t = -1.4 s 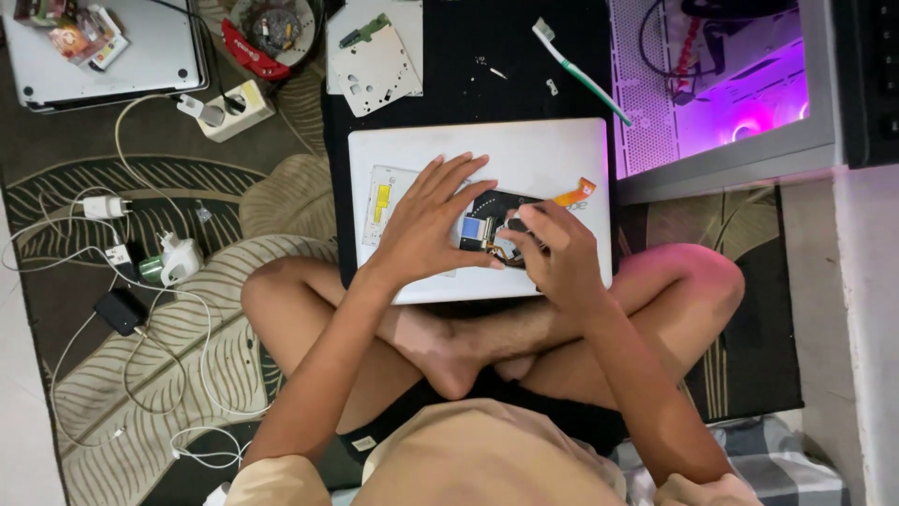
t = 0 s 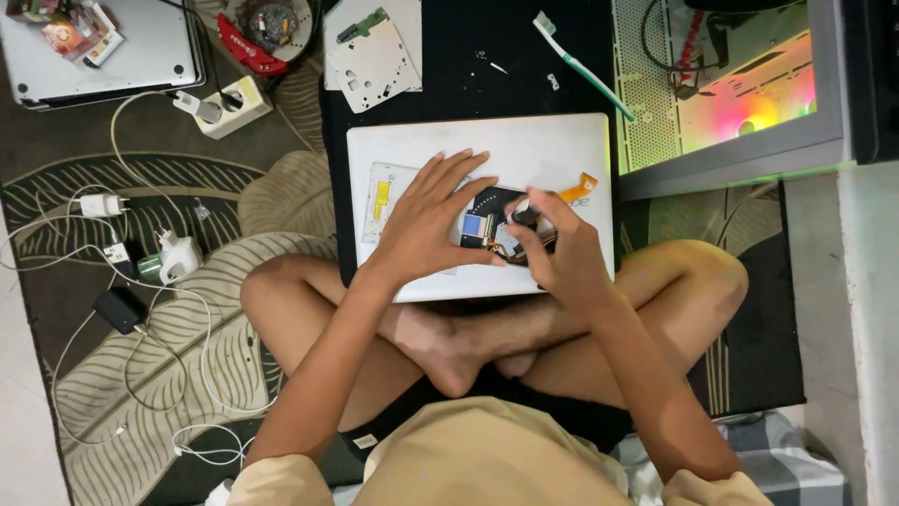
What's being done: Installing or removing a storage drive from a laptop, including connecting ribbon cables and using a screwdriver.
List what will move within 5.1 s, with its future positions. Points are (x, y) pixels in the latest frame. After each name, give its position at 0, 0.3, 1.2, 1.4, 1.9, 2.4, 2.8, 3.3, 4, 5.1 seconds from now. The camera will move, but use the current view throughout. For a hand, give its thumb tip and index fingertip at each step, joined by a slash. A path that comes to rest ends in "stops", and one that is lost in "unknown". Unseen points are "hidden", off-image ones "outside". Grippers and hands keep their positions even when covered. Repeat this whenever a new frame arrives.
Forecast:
black and white screwdriver: (524, 216) (526, 216) (526, 214) (526, 213) (564, 32) (540, 17) (565, 28) (522, 125) (541, 19) (600, 80)
left hand: (504, 267)/(498, 180) (503, 267)/(497, 181) (504, 268)/(495, 181) (505, 269)/(497, 180) (507, 254)/(495, 182) (505, 245)/(493, 188) (483, 207)/(483, 165) (465, 194)/(469, 180) (456, 186)/(466, 177) (458, 174)/(466, 167)
right hand: (511, 230)/(537, 190) (507, 229)/(537, 192) (512, 226)/(529, 197) (506, 229)/(538, 187) (536, 56)/outside (519, 40)/outside (533, 47)/outside (496, 157)/(557, 83) (518, 36)/outside (563, 94)/(654, 49)

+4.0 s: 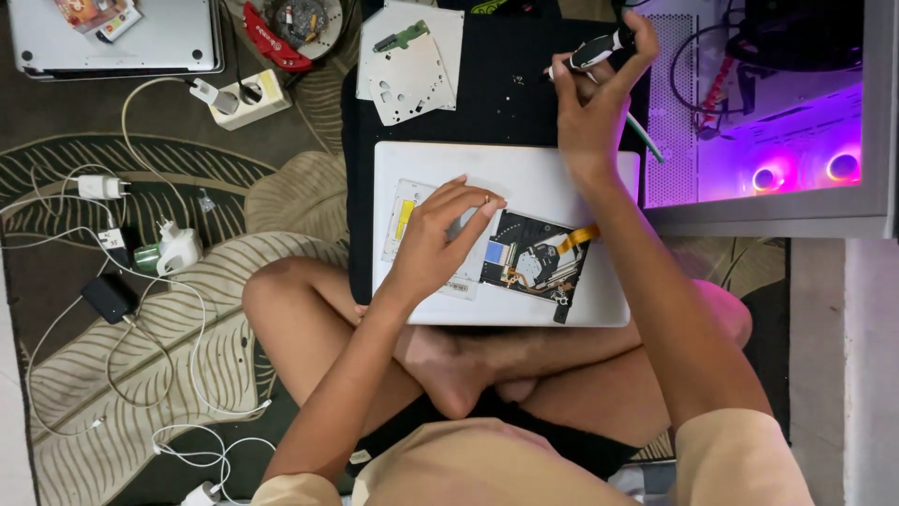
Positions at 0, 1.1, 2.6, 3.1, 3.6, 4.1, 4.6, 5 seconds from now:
black and white screwdriver: (590, 52) (650, 120) (684, 178) (688, 189) (695, 220) (693, 287) (707, 330) (727, 350)
left hand: (494, 209)/(504, 201) (498, 197)/(504, 191) (577, 177)/(575, 171) (536, 94)/(530, 96) (529, 79)/(530, 77) (588, 317)/(599, 293) (573, 339)/(580, 316) (569, 335)/(572, 322)
right hand: (562, 65)/(625, 28) (607, 128)/(713, 98) (654, 177)/(778, 159) (648, 198)/(755, 175) (655, 229)/(760, 206) (649, 298)/(778, 274) (658, 334)/(806, 314) (658, 332)/(842, 354)

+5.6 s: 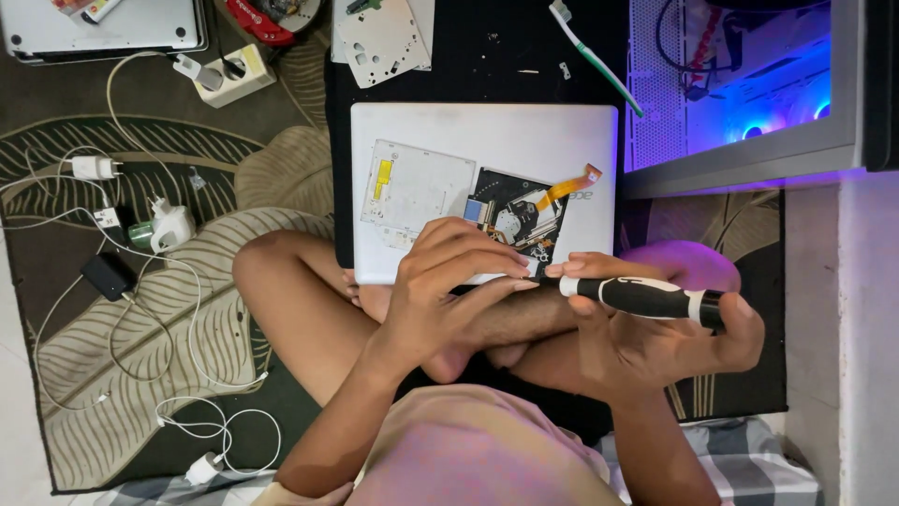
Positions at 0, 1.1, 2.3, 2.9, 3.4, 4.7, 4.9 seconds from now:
black and white screwdriver: (639, 297) (555, 222) (511, 230) (513, 227) (513, 228) (518, 232) (518, 233)
left hand: (520, 287)/(520, 274) (468, 205)/(472, 187) (488, 223)/(488, 195) (488, 222)/(488, 194) (492, 224)/(490, 195) stops
right hand: (577, 295)/(710, 309) (530, 237)/(590, 197) (507, 241)/(504, 223) (507, 244)/(515, 217) (490, 245)/(517, 202) (501, 248)/(529, 205) (502, 247)/(529, 224)

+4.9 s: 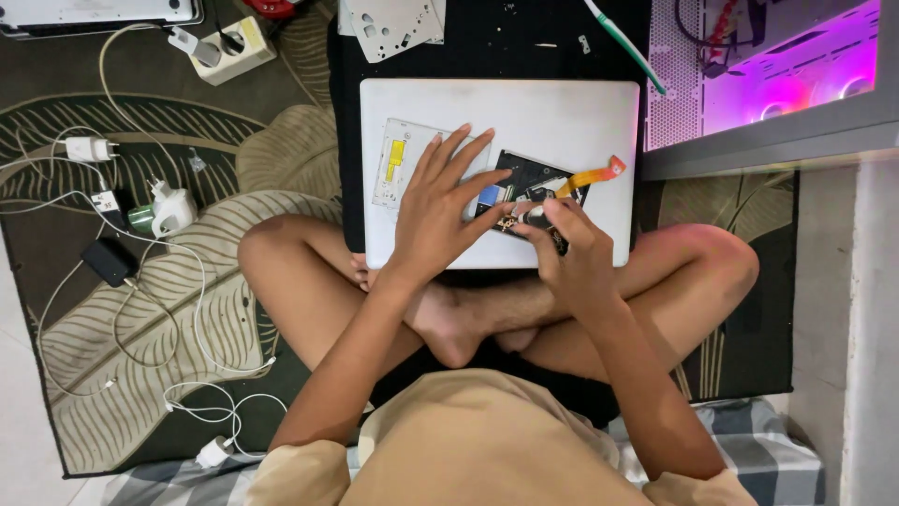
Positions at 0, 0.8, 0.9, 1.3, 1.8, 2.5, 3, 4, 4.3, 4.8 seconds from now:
black and white screwdriver: (539, 212) (540, 215) (539, 217) (540, 213) (540, 212) (538, 215) (580, 209) (593, 237) stops
left hand: (512, 206)/(509, 175) (515, 204)/(511, 173) (512, 204)/(509, 172) (513, 204)/(510, 175) (512, 205)/(509, 174) (513, 204)/(509, 174) (510, 205)/(508, 177) (496, 190)/(509, 177) stops
right hand: (520, 227)/(553, 203) (523, 228)/(549, 196) (531, 231)/(556, 203) (527, 225)/(550, 198) (532, 230)/(560, 197) (527, 231)/(554, 205) (559, 222)/(635, 187) (564, 235)/(579, 199) (569, 229)/(579, 195) (571, 226)/(579, 193)

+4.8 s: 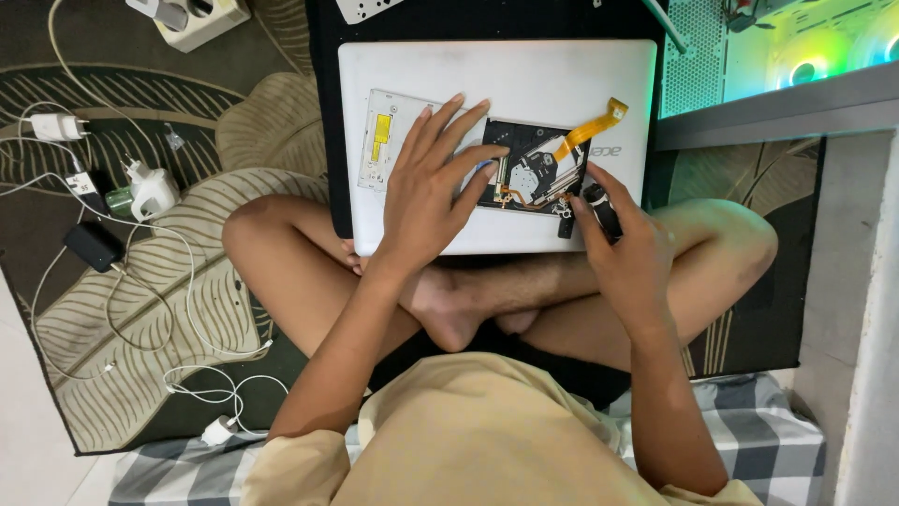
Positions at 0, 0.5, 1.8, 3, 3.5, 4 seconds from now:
left hand: (493, 167)/(508, 152) (492, 165)/(507, 153) (500, 181)/(509, 162) (510, 195)/(510, 155) (499, 172)/(502, 142) (481, 156)/(491, 143)

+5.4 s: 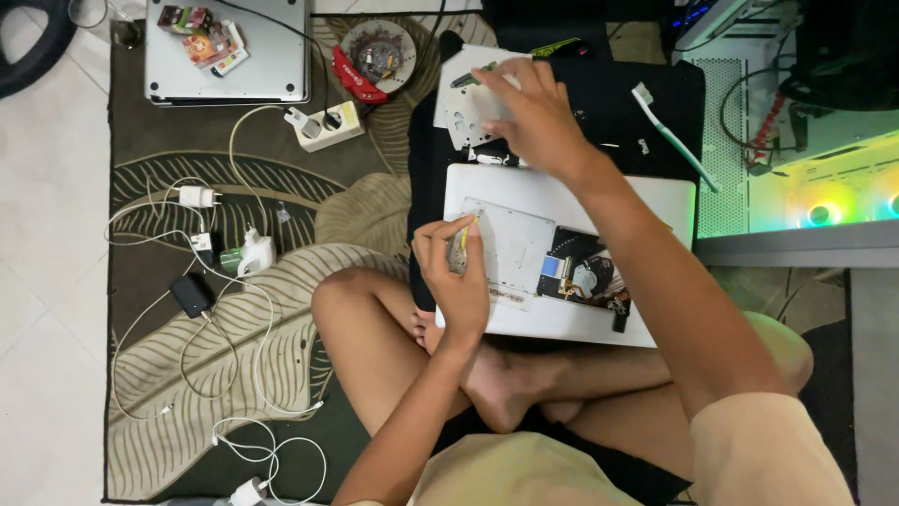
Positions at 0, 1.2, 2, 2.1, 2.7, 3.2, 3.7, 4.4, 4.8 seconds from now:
perforated silver metal cover plate: (475, 110) (662, 347) (687, 405) (686, 405) (675, 374) (644, 324) (553, 250) (560, 255) (548, 260)
left hand: (477, 233)/(474, 219) (494, 247)/(490, 246) (636, 387)/(628, 366) (640, 386)/(630, 369) (628, 376)/(630, 342) (616, 322)/(604, 276) (523, 250)/(499, 216) (549, 253)/(539, 225) (546, 268)/(543, 241)
right hand: (490, 126)/(477, 70) (668, 373)/(685, 376) (681, 467)/(758, 450) (682, 473)/(755, 457) (678, 436)/(727, 396) (657, 338)/(673, 323) (662, 255)/(699, 231) (670, 260)/(669, 247) (660, 252)/(677, 244)

